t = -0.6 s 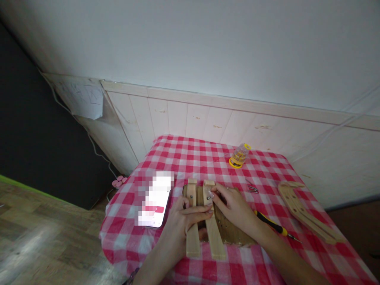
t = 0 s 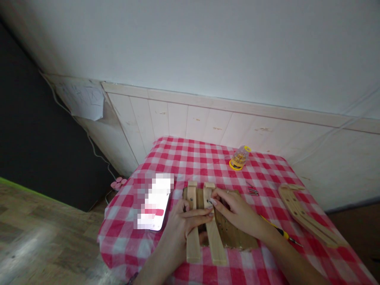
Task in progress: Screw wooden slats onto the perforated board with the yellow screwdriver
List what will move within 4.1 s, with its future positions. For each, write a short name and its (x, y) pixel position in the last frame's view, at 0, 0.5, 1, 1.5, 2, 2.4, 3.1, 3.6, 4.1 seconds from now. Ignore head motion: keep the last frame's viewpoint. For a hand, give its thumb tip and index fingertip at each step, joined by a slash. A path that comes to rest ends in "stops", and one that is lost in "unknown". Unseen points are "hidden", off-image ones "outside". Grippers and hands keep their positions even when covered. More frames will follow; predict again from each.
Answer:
right hand: (210, 197)/(211, 204) (208, 194)/(203, 201) (209, 193)/(208, 204) (209, 195)/(208, 205) (211, 194)/(207, 198) (219, 199)/(208, 199) (216, 198)/(210, 201) (215, 198)/(205, 201) (215, 199)/(204, 203)

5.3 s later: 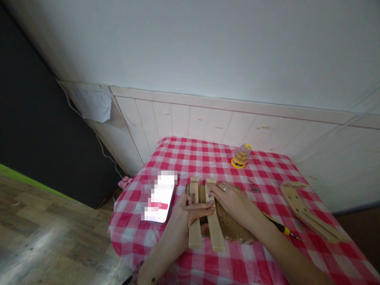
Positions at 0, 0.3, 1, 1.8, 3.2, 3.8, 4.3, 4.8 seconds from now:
yellow and black screwdriver: (277, 226) (277, 226) (277, 226) hidden (228, 179) (223, 184) (223, 180) (212, 179)
right hand: (218, 193)/(210, 193) (217, 192)/(210, 192) (220, 194)/(206, 192) (219, 193)/(209, 189) (224, 180)/(225, 175) (220, 187)/(219, 182) (219, 183)/(216, 176) (216, 178)/(207, 165)

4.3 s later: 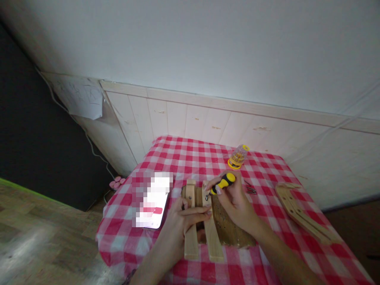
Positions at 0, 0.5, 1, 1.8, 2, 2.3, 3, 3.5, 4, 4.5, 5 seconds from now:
yellow and black screwdriver: (221, 184) (212, 183) (214, 183) (223, 184) (224, 185) (219, 187) (219, 184) stops
right hand: (216, 186)/(214, 178) (214, 181)/(204, 167) (211, 180)/(211, 176) (228, 181)/(225, 177) (229, 180)/(217, 171) (227, 183)/(212, 179) (229, 177)/(208, 172) (234, 171)/(213, 163) (225, 176)/(214, 177) (221, 181)/(210, 182) (223, 180)/(214, 179)

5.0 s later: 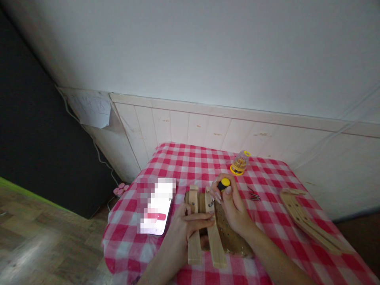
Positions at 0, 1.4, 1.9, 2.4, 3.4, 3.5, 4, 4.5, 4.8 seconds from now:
right hand: (225, 185)/(215, 185) (225, 186)/(214, 186) (226, 187)/(217, 186) (226, 187)/(217, 187) (227, 185)/(223, 182) (226, 183)/(224, 180) (226, 182)/(221, 178) (230, 179)/(218, 177) (225, 187)/(221, 182)

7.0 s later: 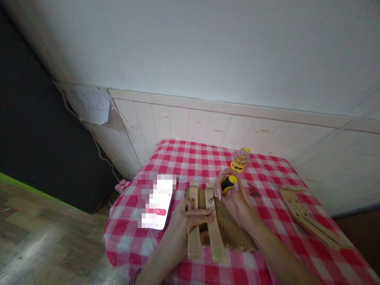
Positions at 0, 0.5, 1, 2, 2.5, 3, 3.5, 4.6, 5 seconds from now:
yellow and black screwdriver: (226, 185) (223, 186) (220, 183) (222, 187) (221, 186) (224, 185) (253, 175) (263, 219) (263, 219)
right hand: (233, 180)/(221, 178) (232, 181)/(216, 183) (214, 175)/(216, 186) (214, 177)/(219, 188) (211, 176)/(217, 188) (214, 176)/(220, 187) (245, 162)/(247, 173) (264, 260)/(256, 240) (264, 248)/(242, 231)

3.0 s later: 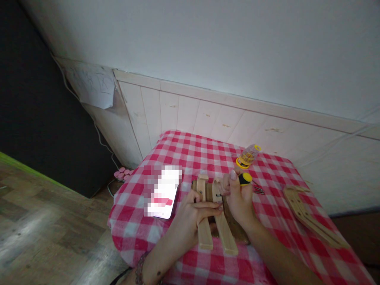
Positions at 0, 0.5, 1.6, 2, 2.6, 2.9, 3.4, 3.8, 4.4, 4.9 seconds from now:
yellow and black screwdriver: (240, 180) (273, 173) (272, 216) stops
right hand: (231, 170)/(233, 182) (265, 159)/(263, 171) (264, 253)/(260, 235) (269, 243)/(251, 225) (229, 204)/(211, 195) (234, 206)/(211, 193) (239, 209)/(213, 190) (240, 209)/(218, 188) (232, 198)/(215, 198) (228, 193)/(216, 199)

